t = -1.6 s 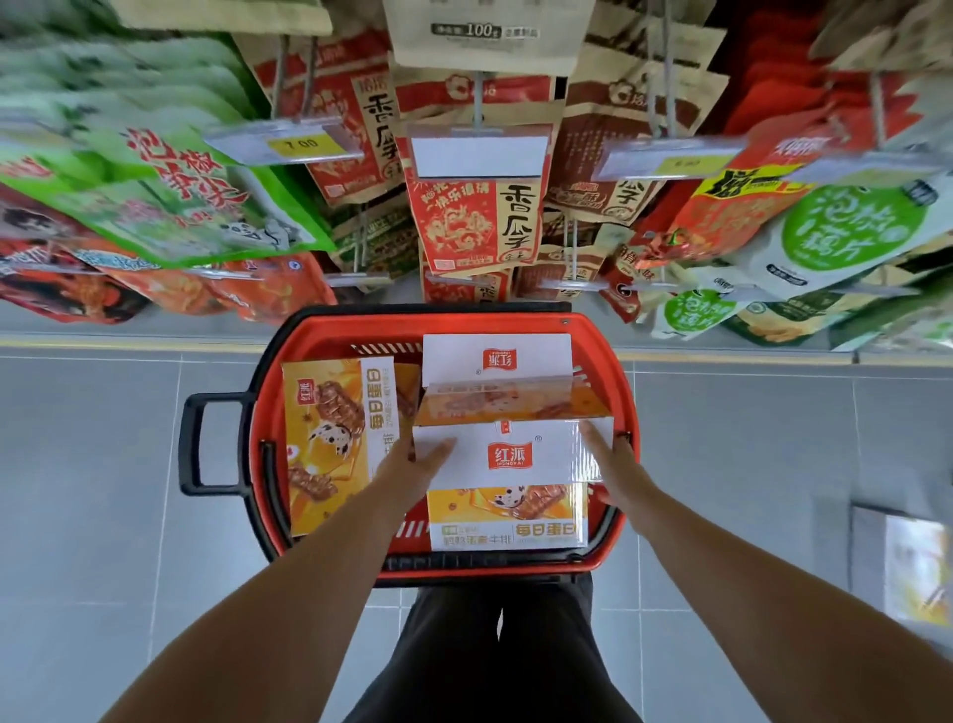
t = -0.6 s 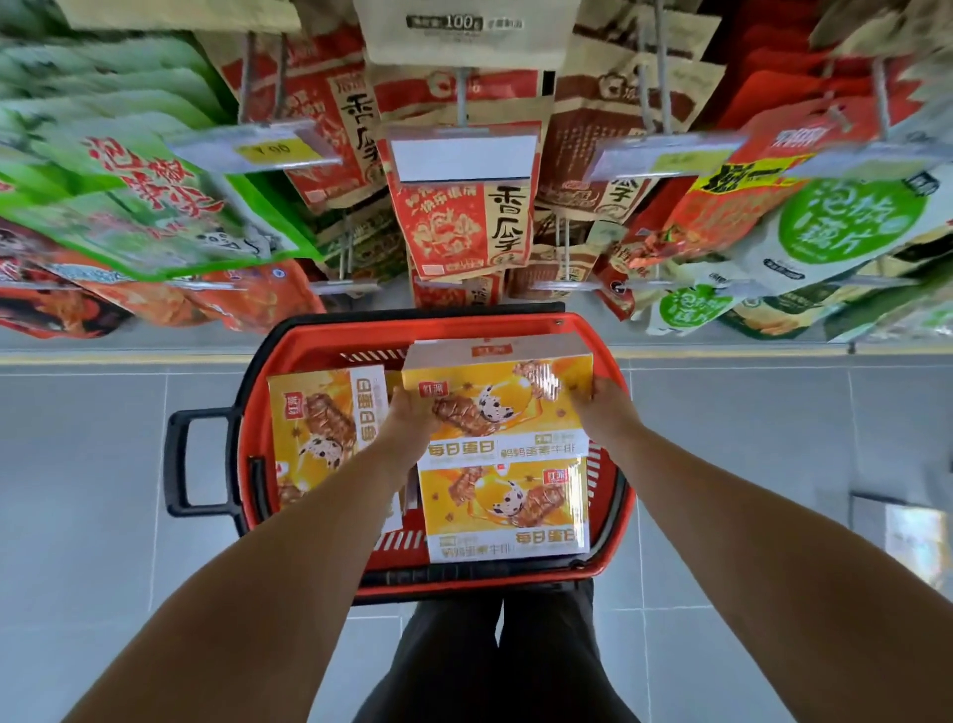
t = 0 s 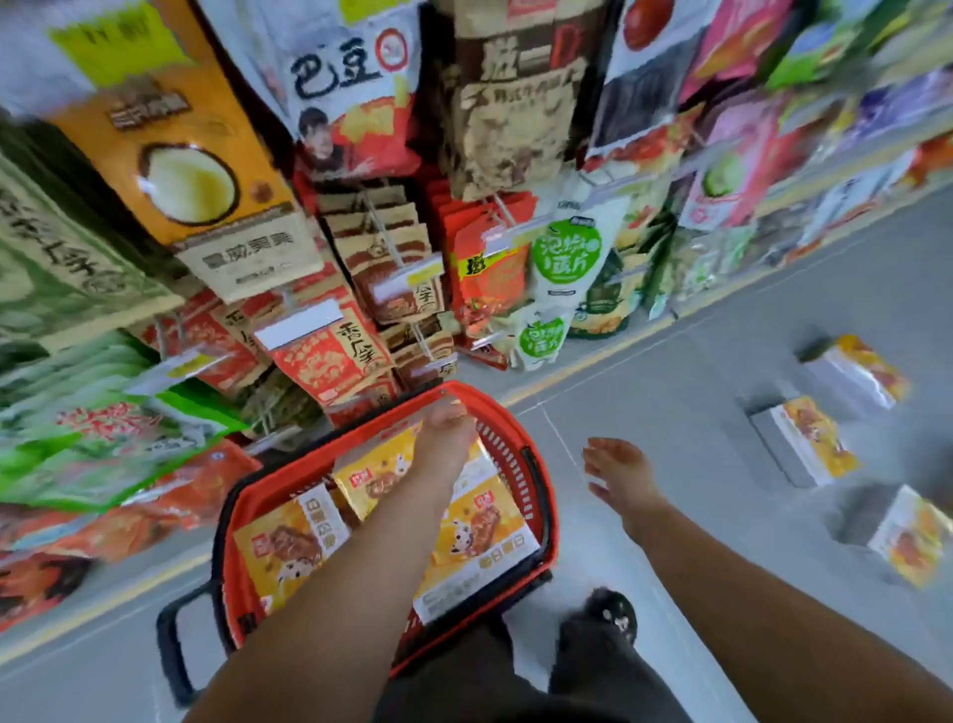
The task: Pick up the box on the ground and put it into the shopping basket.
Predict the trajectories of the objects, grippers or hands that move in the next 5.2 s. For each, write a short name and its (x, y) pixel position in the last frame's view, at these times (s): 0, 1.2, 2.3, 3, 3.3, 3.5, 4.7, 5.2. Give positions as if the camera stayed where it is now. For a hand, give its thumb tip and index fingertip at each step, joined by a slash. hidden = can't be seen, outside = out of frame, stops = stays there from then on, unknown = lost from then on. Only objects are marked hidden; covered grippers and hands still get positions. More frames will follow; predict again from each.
yellow and white snack box: (804, 440) (804, 440) (804, 440) (808, 438) (844, 418) (911, 379) outside (825, 713)
left hand: (472, 422)/(474, 411) outside (825, 438)/(806, 427) (791, 416)/(776, 412) (837, 400)/(813, 398) (897, 366)/(870, 367) outside outside
right hand: (584, 454)/(586, 447) outside (867, 464)/(867, 476) (833, 452)/(825, 464) (872, 432)/(864, 445) outside/(948, 406) outside (860, 622)/(880, 636)

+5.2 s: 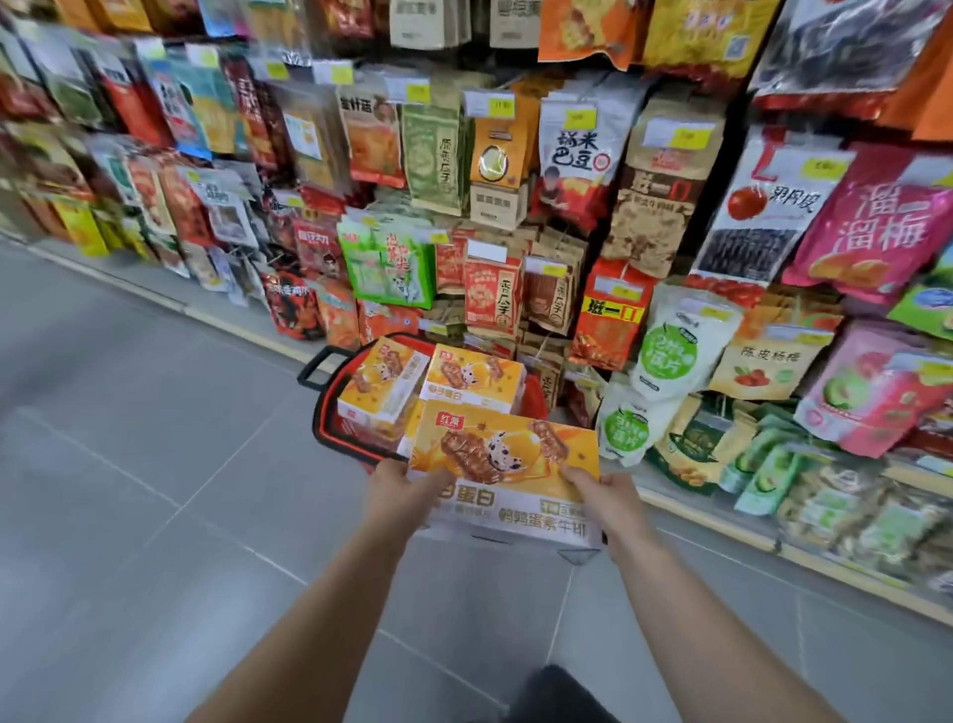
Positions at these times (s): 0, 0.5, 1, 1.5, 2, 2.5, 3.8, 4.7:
yellow and white snack box: (503, 474) (467, 416) (459, 414) (444, 440) (441, 425) stops
left hand: (449, 473)/(434, 473) (425, 402)/(411, 416) (414, 403)/(404, 408) (415, 415)/(406, 423) (434, 384)/(428, 379) (450, 409)/(449, 412) outside outside
right hand: (563, 468)/(565, 481) (502, 403)/(506, 407) (485, 399)/(496, 408) (477, 440)/(481, 441) (484, 421)/(492, 426) (493, 457)/(500, 462) outside outside

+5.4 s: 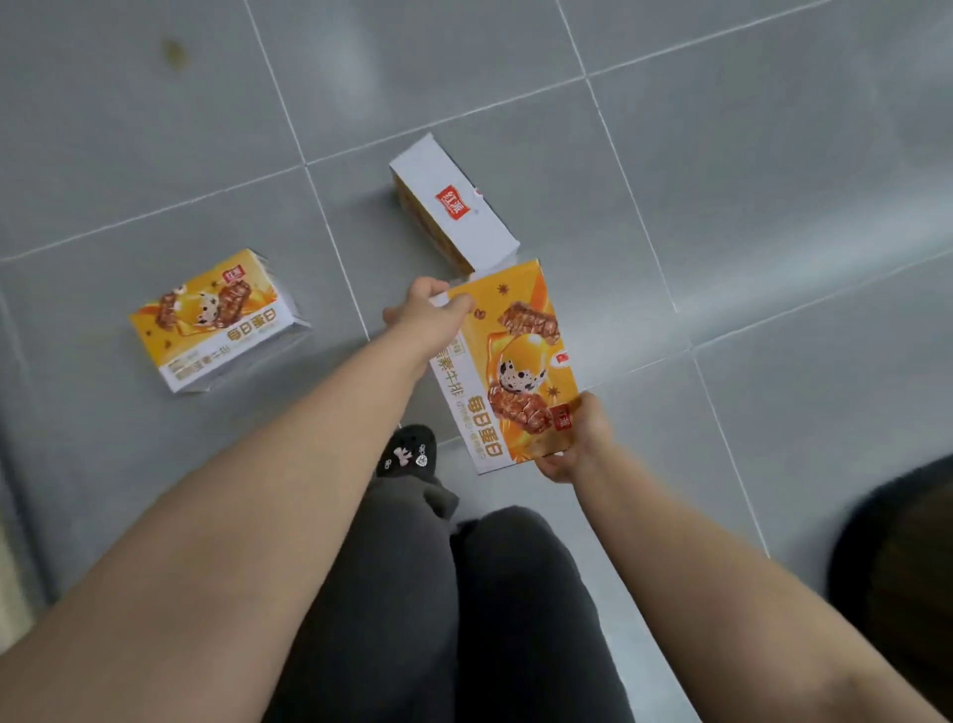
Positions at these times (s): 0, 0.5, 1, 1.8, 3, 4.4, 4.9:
right hand: (574, 394)/(555, 408) (680, 614)/outside unknown

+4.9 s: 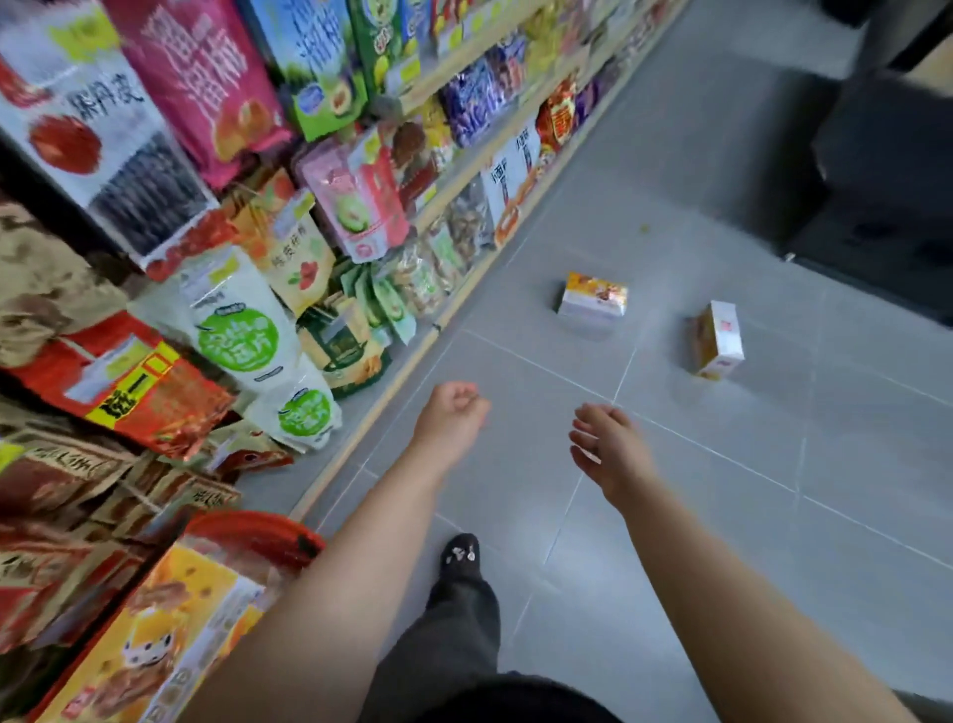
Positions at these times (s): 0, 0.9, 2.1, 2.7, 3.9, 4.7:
yellow and white snack box: (594, 300) (594, 300) (594, 300) (596, 297) (616, 92) (626, 83)
left hand: (482, 401)/(476, 390) (647, 191)/(644, 186) (623, 244)/(614, 243) (588, 280)/(571, 287) (596, 68)/(593, 82) (710, 31)/(638, 109)
right hand: (576, 411)/(581, 414) (745, 227)/(753, 230) (648, 252)/(657, 257) (623, 285)/(639, 296) (648, 68)/(652, 88) (648, 28)/(613, 40)

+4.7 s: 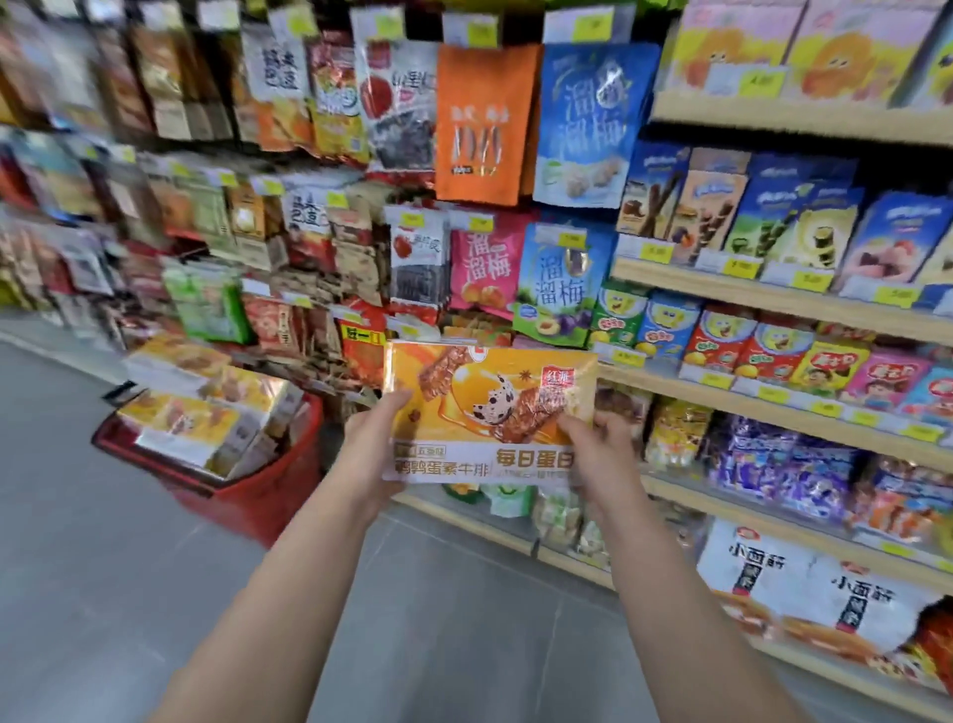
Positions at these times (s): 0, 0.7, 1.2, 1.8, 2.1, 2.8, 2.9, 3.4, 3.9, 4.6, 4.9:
yellow and white snack box: (488, 413) (156, 447) (124, 406) (88, 412) (117, 398) (249, 384) (250, 389) (249, 398) (258, 393) (258, 393) hidden
left hand: (421, 383)/(411, 401) (19, 447)/(9, 464) (17, 394)/(15, 412) outside (38, 369)/(36, 377) (204, 351)/(200, 362) (209, 357)/(206, 369) (203, 357)/(200, 363) (186, 363)/(183, 368) (185, 544)/(178, 546) (222, 631)/(218, 641)
right hand: (556, 408)/(579, 409) (214, 428)/(236, 422) (162, 382)/(178, 385) (105, 387)/(131, 395) (119, 379)/(138, 385) (254, 368)/(259, 368) (253, 376)/(256, 374) (248, 382)/(264, 384) (192, 392)/(187, 391) (133, 632)/(135, 639) outside

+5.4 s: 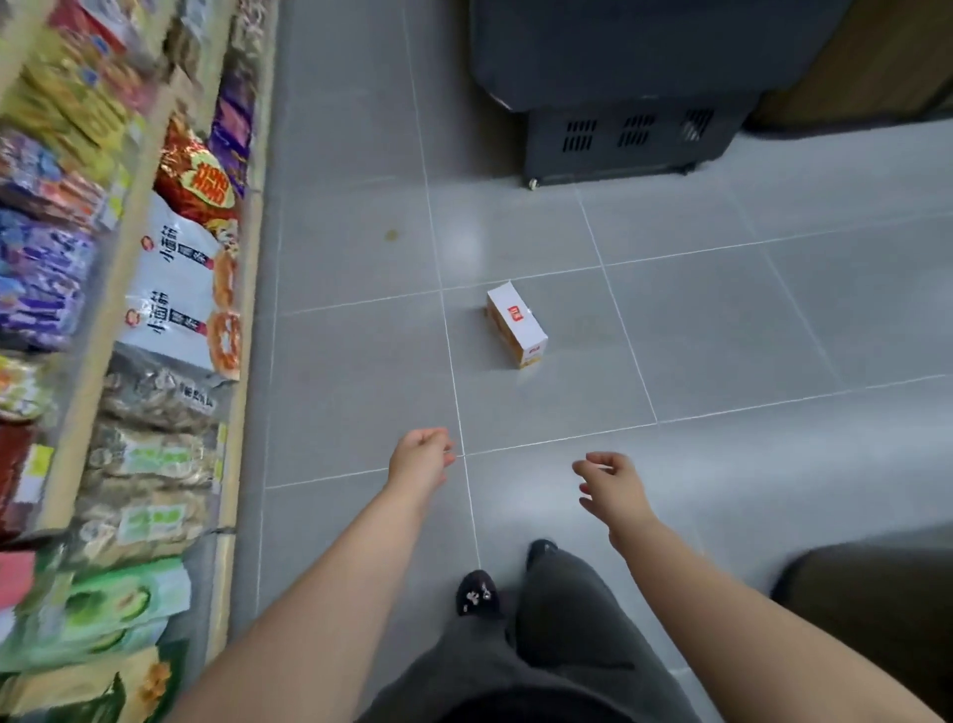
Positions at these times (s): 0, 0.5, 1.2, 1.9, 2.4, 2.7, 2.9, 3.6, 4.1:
yellow and white snack box: (515, 323) (515, 323) (515, 323) (523, 304) (558, 198) (553, 143) (547, 113) (528, 302) (442, 604)
left hand: (443, 438)/(451, 434) (485, 265)/(490, 265) (500, 244)/(507, 234) (494, 284)/(519, 273) (515, 164)/(557, 152) (551, 80)/(590, 79) (568, 8)/(604, 65) (575, 194)/(569, 235) (520, 546)/(508, 554)
right hand: (576, 466)/(584, 459) (582, 292)/(594, 294) (525, 288)/(551, 292) (528, 327)/(552, 307) (566, 227)/(607, 198) (567, 147)/(634, 138) (546, 118)/(621, 121) (492, 361)/(507, 356) outside/(377, 670)

